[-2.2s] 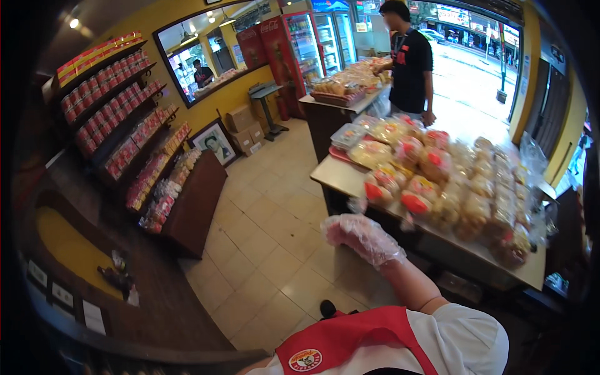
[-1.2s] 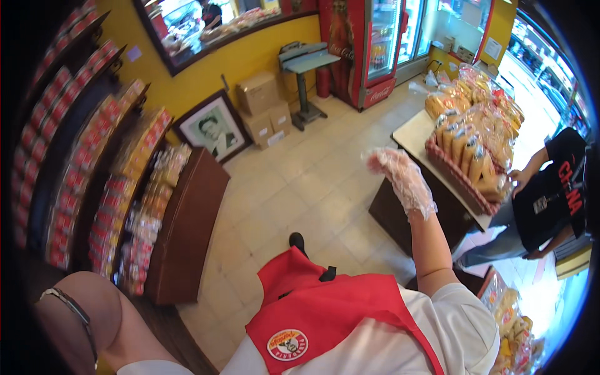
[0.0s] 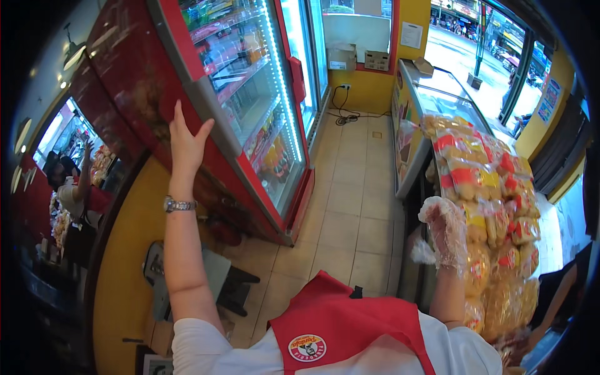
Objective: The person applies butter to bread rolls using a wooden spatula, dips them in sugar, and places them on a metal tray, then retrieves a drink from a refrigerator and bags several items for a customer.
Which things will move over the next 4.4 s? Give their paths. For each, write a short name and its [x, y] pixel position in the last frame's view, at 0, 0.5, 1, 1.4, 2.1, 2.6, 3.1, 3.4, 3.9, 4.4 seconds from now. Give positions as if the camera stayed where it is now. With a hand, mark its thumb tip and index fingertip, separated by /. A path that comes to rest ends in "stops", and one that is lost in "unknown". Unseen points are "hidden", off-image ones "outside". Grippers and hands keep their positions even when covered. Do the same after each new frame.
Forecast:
red-framed glass refrigerator door: [253, 103] [255, 79] [354, 66] stops
yellow drink carton: hidden hidden hidden hidden hidden hidden [265, 135] [267, 134] [277, 130] [298, 126]
left hand: [210, 122]/[180, 104] [227, 116]/[192, 105] [296, 143]/[294, 136] [276, 135]/[265, 130] [272, 125]/[262, 128] [269, 131]/[261, 135] [270, 133]/[264, 136] [272, 133]/[267, 135] [280, 134]/[273, 132] [305, 124]/[292, 120]
right hand: [444, 207]/[432, 207] [404, 112]/[394, 115] [371, 62]/[363, 65] [398, 60]/[396, 63] [403, 70]/[400, 72] [402, 73]/[399, 75] [402, 74]/[399, 77] [402, 76]/[398, 78] [403, 76]/[400, 78] [398, 75]/[393, 77]

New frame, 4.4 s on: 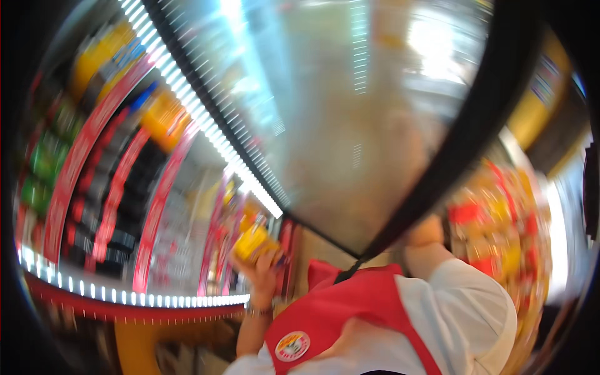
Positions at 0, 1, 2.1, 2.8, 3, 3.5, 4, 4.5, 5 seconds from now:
yellow drink carton: [256, 247] outside hidden hidden hidden hidden hidden hidden hidden
left hand: [265, 250]/[245, 241] outside unknown
right hand: [400, 128]/[393, 133] outside unknown

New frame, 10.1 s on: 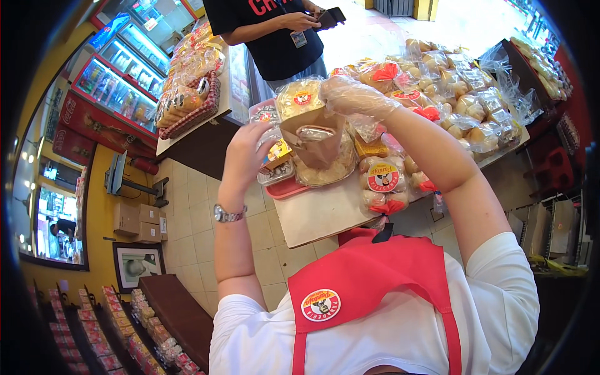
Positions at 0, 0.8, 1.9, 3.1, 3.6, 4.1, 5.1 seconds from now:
yellow drink carton: [276, 153] [294, 171] hidden hidden hidden hidden hidden
brown paper bag: [314, 139] [320, 150] [301, 130] [274, 157] [274, 157] [274, 157] hidden
left hand: [277, 148]/[276, 127] [275, 191]/[268, 175] [279, 148]/[282, 139] [280, 63]/[277, 55] [274, 63]/[275, 63] [275, 68]/[278, 64] unknown
right hand: [333, 108]/[332, 102] [313, 117]/[311, 111] [287, 97]/[288, 93] [477, 206]/[479, 207] [509, 214]/[509, 211] [506, 211]/[507, 210] [567, 294]/[567, 295]

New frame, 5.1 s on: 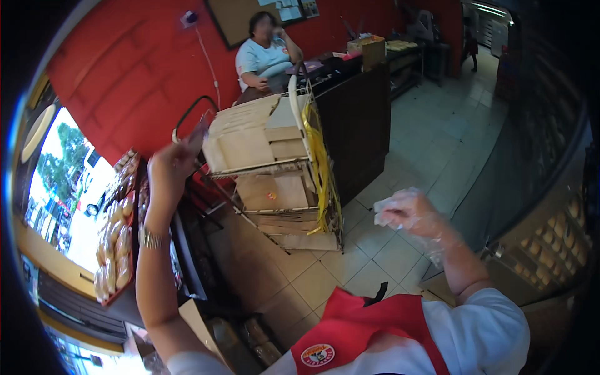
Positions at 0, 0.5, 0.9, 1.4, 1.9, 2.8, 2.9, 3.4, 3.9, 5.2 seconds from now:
folded banknote: [198, 134] [293, 71] [312, 79] hidden hidden hidden hidden hidden hidden hidden
left hand: [189, 156]/[185, 154] [284, 75]/[284, 72] [302, 76]/[304, 74] [328, 69]/[328, 68] [328, 73]/[330, 74] [338, 72]/[328, 75] [336, 73]/[327, 75] [335, 75]/[330, 76] [327, 70]/[325, 73] [289, 90]/[289, 89]
right hand: [383, 220]/[381, 211] [419, 135]/[422, 136] [399, 116]/[403, 118] [383, 111]/[388, 113] [396, 123]/[399, 124] [397, 129]/[401, 129] [396, 128]/[400, 128] [394, 128]/[397, 127] [395, 129]/[399, 130] [397, 123]/[400, 121]

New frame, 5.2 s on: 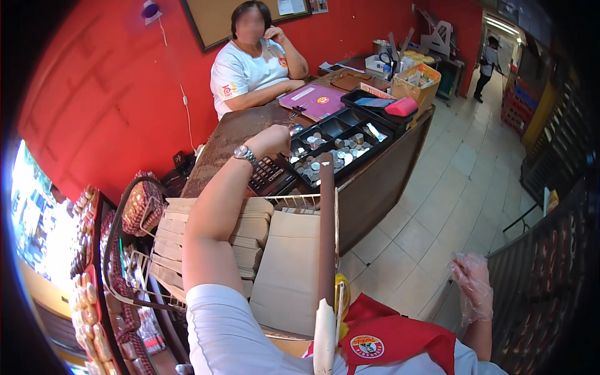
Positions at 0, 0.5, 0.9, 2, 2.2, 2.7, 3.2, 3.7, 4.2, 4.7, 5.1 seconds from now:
handful of coins: hidden hidden hidden [257, 126] [122, 252] hidden hidden hidden hidden hidden hidden
left hand: [285, 155]/[284, 150] [284, 128]/[281, 132] [296, 151]/[287, 146] [256, 122]/[253, 127] [120, 235]/[124, 236] outside unknown
right hand: [454, 270]/[458, 265] [453, 267]/[454, 260] [451, 267]/[453, 258] [460, 254]/[460, 248] [463, 233]/[461, 226] outside unknown

